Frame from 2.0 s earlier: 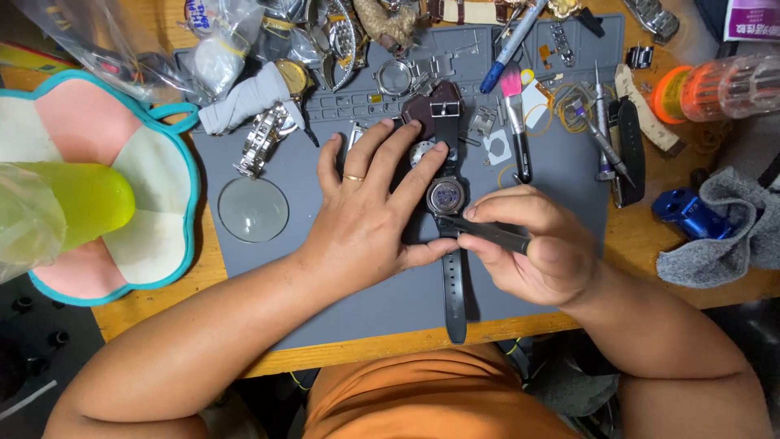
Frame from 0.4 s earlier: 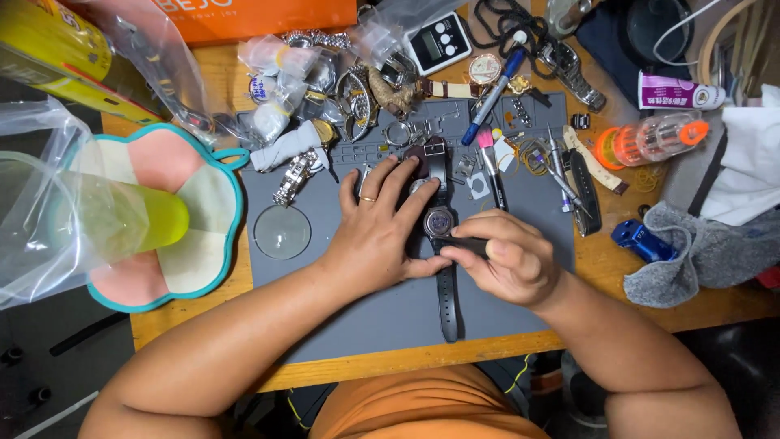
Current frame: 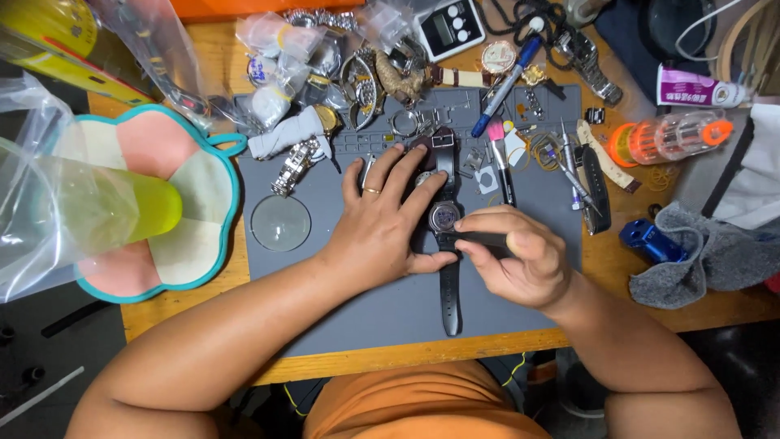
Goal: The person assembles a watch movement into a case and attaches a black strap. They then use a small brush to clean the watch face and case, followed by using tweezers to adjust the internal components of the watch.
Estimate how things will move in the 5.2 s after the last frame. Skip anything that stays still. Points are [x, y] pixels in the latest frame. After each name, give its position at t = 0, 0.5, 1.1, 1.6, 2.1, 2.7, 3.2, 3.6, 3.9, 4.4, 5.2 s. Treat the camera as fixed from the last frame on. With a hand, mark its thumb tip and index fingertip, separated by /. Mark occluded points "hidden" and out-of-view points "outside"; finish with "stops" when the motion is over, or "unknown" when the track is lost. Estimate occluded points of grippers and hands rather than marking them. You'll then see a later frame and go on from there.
black precision screwdriver: [481, 240] [480, 233] [498, 233] [503, 211] [502, 212] [499, 221] [501, 217] [503, 220] [500, 217] [506, 211] [512, 211]
left hand: [454, 260]/[440, 179] [456, 255]/[441, 175] [454, 246]/[445, 194] [438, 236]/[446, 227] [415, 230]/[431, 226] [388, 186]/[394, 185] [369, 148]/[372, 146] [367, 145]/[374, 144] [362, 149]/[378, 137] [457, 227]/[437, 223] [468, 264]/[452, 214]
right hand: [461, 248]/[511, 243] [453, 246]/[506, 234] [468, 235]/[472, 223] [485, 222]/[545, 199] [484, 225]/[538, 197] [482, 233]/[535, 209] [485, 231]/[534, 207] [482, 228]/[516, 207] [485, 230]/[533, 205] [486, 232]/[549, 197] [492, 225]/[546, 182]

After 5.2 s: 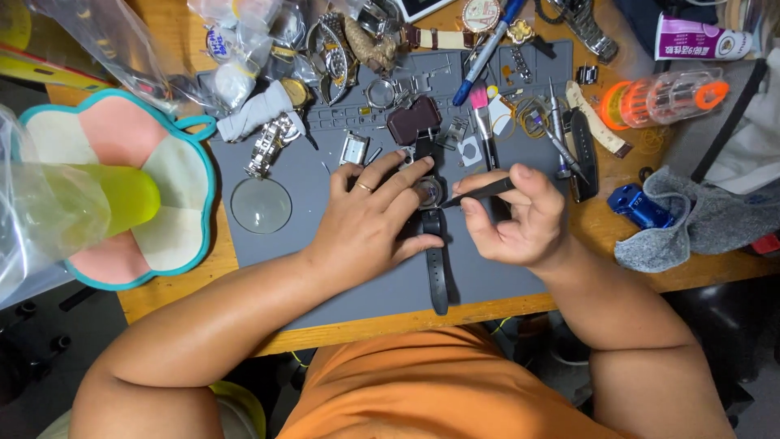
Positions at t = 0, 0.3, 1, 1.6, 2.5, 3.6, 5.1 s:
black precision screwdriver: [483, 191] [481, 190] [473, 192] [458, 218] [460, 220] [461, 204] [460, 206]
right hand: [465, 204]/[514, 164] [468, 201]/[514, 168] [463, 203]/[501, 176] [443, 230]/[471, 228] [443, 234]/[471, 220] [447, 222]/[473, 207] [447, 223]/[479, 206]

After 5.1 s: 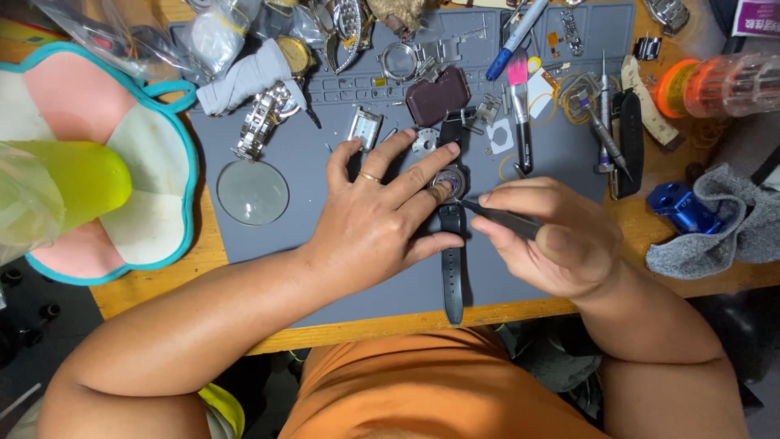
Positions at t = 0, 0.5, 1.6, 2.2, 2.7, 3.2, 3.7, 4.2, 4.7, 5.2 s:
black strap wristwatch: [450, 187] [449, 189] [453, 193] [454, 191] [453, 191] [453, 191] [455, 192] [458, 200] [464, 194] [453, 198]
black precision screwdriver: [505, 218] [507, 230] [513, 241] [517, 237] [514, 239] [520, 235] [523, 226] [547, 231] [577, 233] [621, 221]
left hand: [465, 240]/[446, 185] [468, 245]/[449, 190] [473, 246]/[452, 193] [471, 245]/[453, 193] [472, 247]/[454, 192] [473, 248]/[456, 192] [476, 247]/[455, 193] [470, 234]/[466, 196] [462, 217]/[459, 206] [360, 109]/[348, 106]
right hand: [478, 230]/[545, 233] [479, 237]/[540, 248] [477, 240]/[537, 265] [484, 245]/[543, 258] [490, 244]/[545, 263] [501, 237]/[552, 256] [502, 229]/[571, 241] [529, 229]/[635, 240] [553, 231]/[706, 253] [594, 214]/[777, 252]

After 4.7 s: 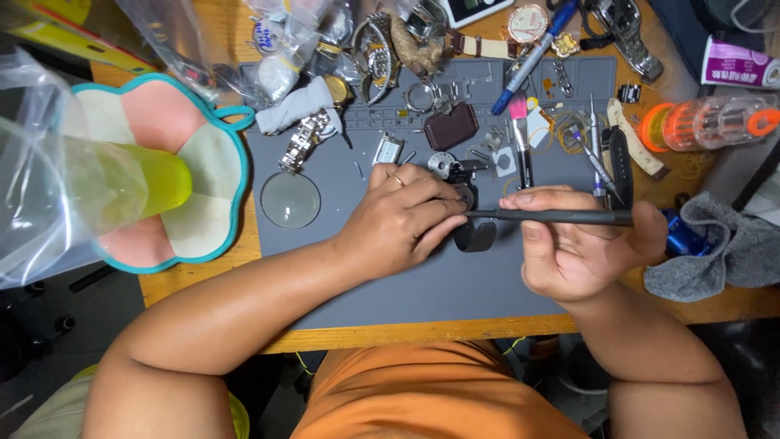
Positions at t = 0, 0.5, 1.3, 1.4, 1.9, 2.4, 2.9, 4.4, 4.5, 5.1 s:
black strap wristwatch: [468, 201] [459, 204] [459, 204] [459, 204] [459, 204] [459, 204] [457, 205] stops
black precision screwdriver: [555, 216] [591, 212] [586, 205] [586, 207] [582, 209] [575, 208] [521, 205] [474, 201] [471, 202] [469, 194]
left hand: [466, 215]/[463, 206] [386, 126]/[376, 124] [355, 122]/[374, 109] [360, 119]/[379, 106] [364, 116]/[383, 96] [433, 206]/[429, 190] [471, 245]/[459, 169] [465, 246]/[444, 159] stops
right hand: [539, 223]/[640, 217] [574, 212]/[699, 222] [565, 208]/[674, 210] [564, 210]/[670, 213] [564, 212]/[668, 217] [554, 214]/[647, 214] [514, 214]/[572, 201] [470, 210]/[501, 204] [469, 209]/[494, 201] [468, 207]/[497, 191]

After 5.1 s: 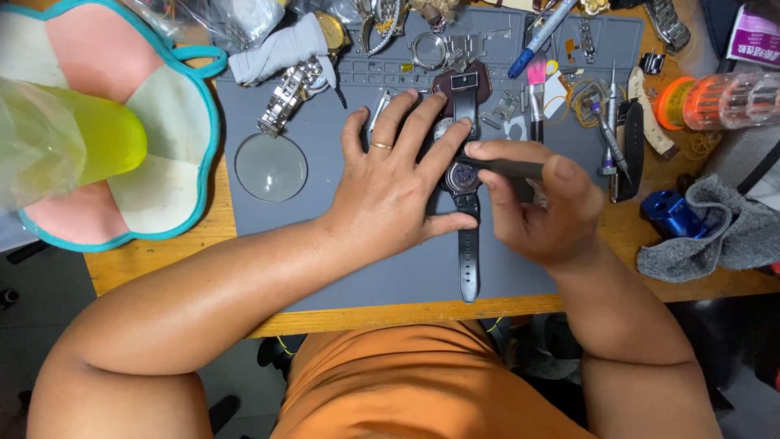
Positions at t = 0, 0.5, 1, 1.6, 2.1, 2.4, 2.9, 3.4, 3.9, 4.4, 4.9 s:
black precision screwdriver: [503, 167] [500, 171] [508, 170] [515, 171] [519, 169] [517, 173] [522, 172] [523, 173] [527, 170] stops
right hand: [493, 183]/[554, 165] [474, 191]/[553, 173] [485, 189]/[563, 167] [494, 182]/[570, 163] [496, 182]/[581, 168] [492, 187]/[580, 176] [495, 182]/[583, 174] [507, 182]/[586, 170] [493, 184]/[592, 168] [505, 174]/[599, 165] [498, 173]/[600, 164]

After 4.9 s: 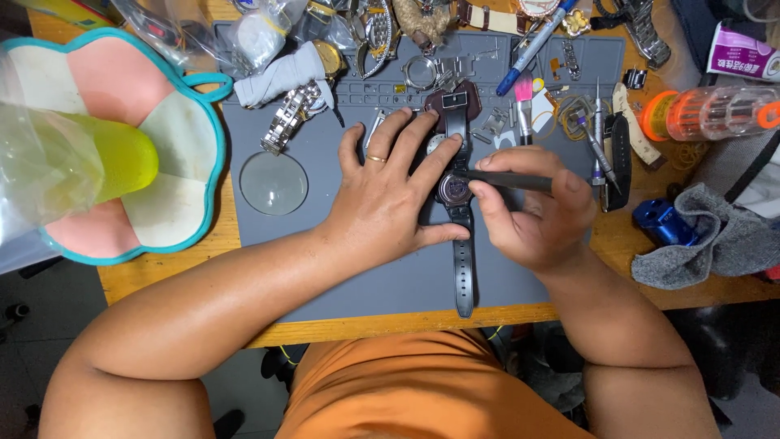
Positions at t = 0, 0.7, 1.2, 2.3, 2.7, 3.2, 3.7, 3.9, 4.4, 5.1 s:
black strap wristwatch: [456, 190] [457, 189] [457, 190] [463, 190] [463, 190] [462, 194] [462, 195] [462, 195] [463, 191] [466, 203]
black precision screwdriver: [507, 179] [524, 181] [573, 176] [589, 180] [577, 169] [487, 191] [479, 189] [476, 189] [473, 201] [610, 215]
round metal watch case back: [455, 188] [457, 187] [453, 186] [462, 188] [462, 188] [461, 191] [459, 191] [458, 190] [464, 182] [523, 232]
left hand: [468, 237]/[453, 139] [471, 240]/[454, 141] [462, 189]/[454, 169] [387, 86]/[391, 77] [433, 166]/[430, 149] [472, 242]/[463, 158] [473, 239]/[461, 150] [472, 238]/[461, 149] [471, 236]/[462, 148] [458, 249]/[481, 165]
right hand: [482, 183]/[565, 174] [502, 189]/[596, 184] [538, 182]/[682, 178] [557, 189]/[706, 198] [562, 173]/[610, 141] [455, 209]/[474, 177] [443, 204]/[471, 172] [445, 200]/[468, 172] [473, 199]/[472, 178] [592, 236]/[584, 234]

